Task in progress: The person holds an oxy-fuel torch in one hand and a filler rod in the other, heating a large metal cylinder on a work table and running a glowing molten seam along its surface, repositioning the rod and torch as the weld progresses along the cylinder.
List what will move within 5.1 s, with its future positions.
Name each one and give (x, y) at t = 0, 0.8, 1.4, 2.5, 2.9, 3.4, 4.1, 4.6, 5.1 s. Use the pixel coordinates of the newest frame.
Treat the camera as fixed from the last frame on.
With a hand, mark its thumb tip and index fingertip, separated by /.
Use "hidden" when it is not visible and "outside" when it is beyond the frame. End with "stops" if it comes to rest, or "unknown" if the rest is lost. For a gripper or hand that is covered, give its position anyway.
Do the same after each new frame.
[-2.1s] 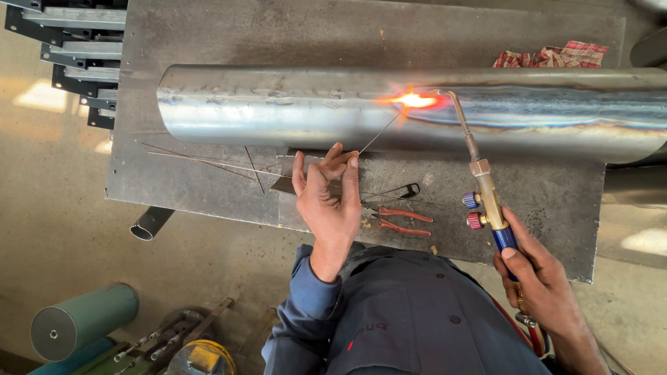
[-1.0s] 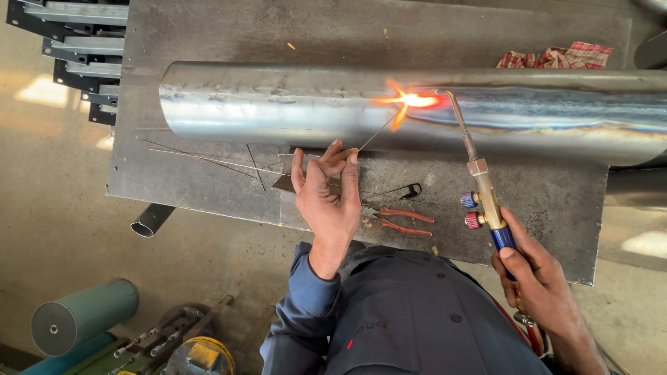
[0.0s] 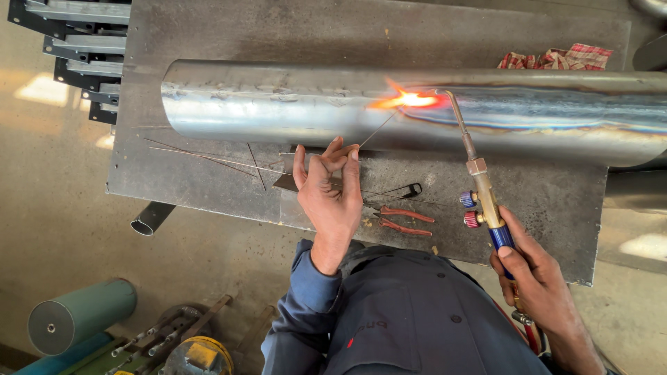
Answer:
oxy-fuel torch with blue handle: (477, 169) (475, 168) (476, 169) (533, 176) (566, 156) (556, 159) (542, 164) (485, 202) (469, 203)
thin filler rod: (256, 167) (256, 167) (256, 167) hidden hidden hidden (245, 218) (282, 211) (320, 201)
left hand: (354, 155)/(348, 162) (353, 152)/(348, 161) (352, 152)/(347, 161) (302, 177)/(276, 162) (231, 184)/(221, 182) (266, 175)/(259, 175) (238, 229)/(235, 206) (239, 239)/(236, 238) (284, 242)/(273, 259)
right hand: (503, 252)/(501, 211) (501, 251)/(501, 211) (501, 253)/(501, 212) (529, 271)/(541, 222) (554, 249)/(559, 206) unknown

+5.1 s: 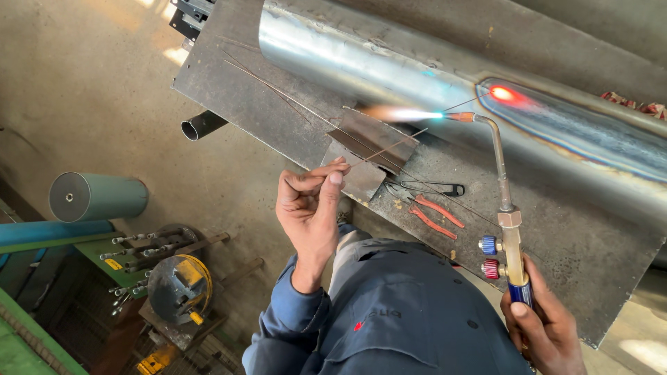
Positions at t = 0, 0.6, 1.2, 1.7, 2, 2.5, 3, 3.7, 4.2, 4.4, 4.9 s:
oxy-fuel torch with blue handle: (510, 221) (506, 224) (507, 222) (507, 222) (507, 224) (530, 221) (568, 202) (536, 187) stops
thin filler rod: (386, 149) (388, 141) (386, 139) (388, 139) (390, 139) (390, 138) (389, 139) (394, 139) stops
left hand: (335, 175)/(318, 187) (341, 165)/(325, 177) (337, 165)/(323, 178) (340, 166)/(326, 178) (344, 165)/(327, 178) (345, 162)/(330, 175) (344, 162)/(330, 174) (347, 165)/(332, 171) (347, 167)/(330, 179) stops
right hand: (515, 306)/(523, 259) (514, 309)/(522, 262) (513, 307)/(520, 260) (514, 309)/(521, 261) (514, 308)/(520, 262) (527, 307)/(536, 258) (556, 289)/(569, 244) (529, 271)/(546, 235) stops

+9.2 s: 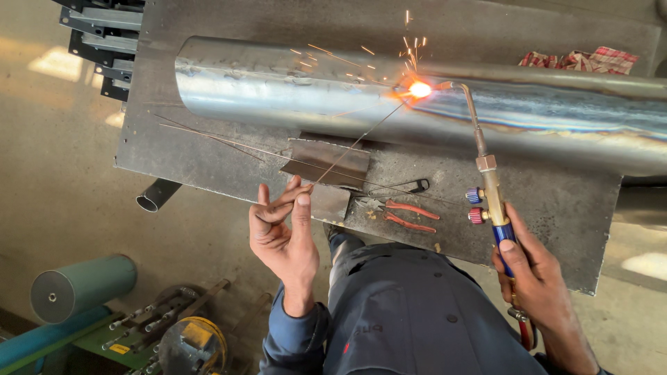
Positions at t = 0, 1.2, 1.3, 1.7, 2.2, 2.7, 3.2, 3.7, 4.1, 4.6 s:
oxy-fuel torch with blue handle: (487, 166) (477, 160) (477, 160) (476, 161) (475, 160) (482, 160) (476, 158) stops
thin short filler rod: (386, 118) (379, 113) (379, 112) (379, 112) (379, 112) (384, 112) (382, 109) (378, 109) stops
thin filler rod: (338, 160) (334, 154) (334, 155) (334, 155) (334, 154) (340, 151) (338, 150) stops
left hand: (302, 196)/(288, 213) (300, 189)/(286, 208) (301, 189)/(287, 208) (301, 188)/(287, 207) (301, 188)/(287, 206) (308, 185)/(296, 200) (306, 184)/(292, 199) (306, 182)/(293, 199) stops
right hand: (504, 247)/(506, 208) (497, 240)/(499, 201) (496, 239)/(498, 201) (497, 240)/(498, 202) (497, 239)/(497, 202) (500, 240)/(503, 203) (497, 238)/(498, 200) stops

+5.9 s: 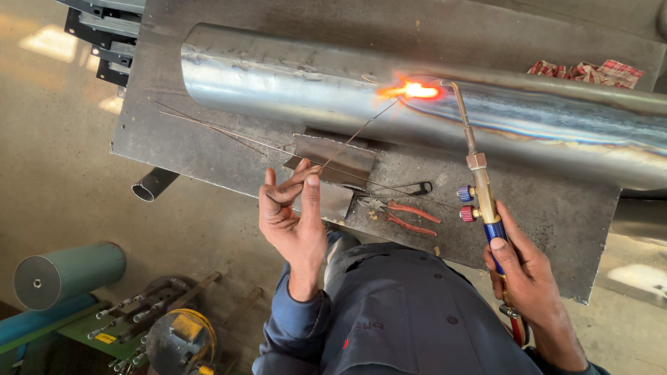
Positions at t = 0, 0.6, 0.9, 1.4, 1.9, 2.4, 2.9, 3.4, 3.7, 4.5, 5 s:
oxy-fuel torch with blue handle: (476, 164) (476, 162) (475, 163) (474, 162) (480, 164) (474, 162) (472, 161) (471, 161) (471, 163) (492, 165) (491, 155)
left hand: (313, 178)/(300, 194) (314, 176)/(299, 193) (314, 175)/(301, 192) (313, 174)/(300, 191) (319, 173)/(306, 189) (315, 172)/(303, 186) (315, 170)/(303, 186) (316, 169)/(303, 185) (315, 170)/(302, 186) (306, 169)/(298, 176) (320, 179)/(321, 168)
right hand: (495, 244)/(497, 205) (494, 244)/(497, 205) (494, 243)/(497, 205) (493, 243)/(495, 204) (498, 244)/(501, 206) (494, 242)/(496, 203) (492, 240)/(494, 202) (493, 242)/(495, 203) (493, 242)/(494, 204) (501, 252)/(505, 206) (475, 241)/(491, 206)

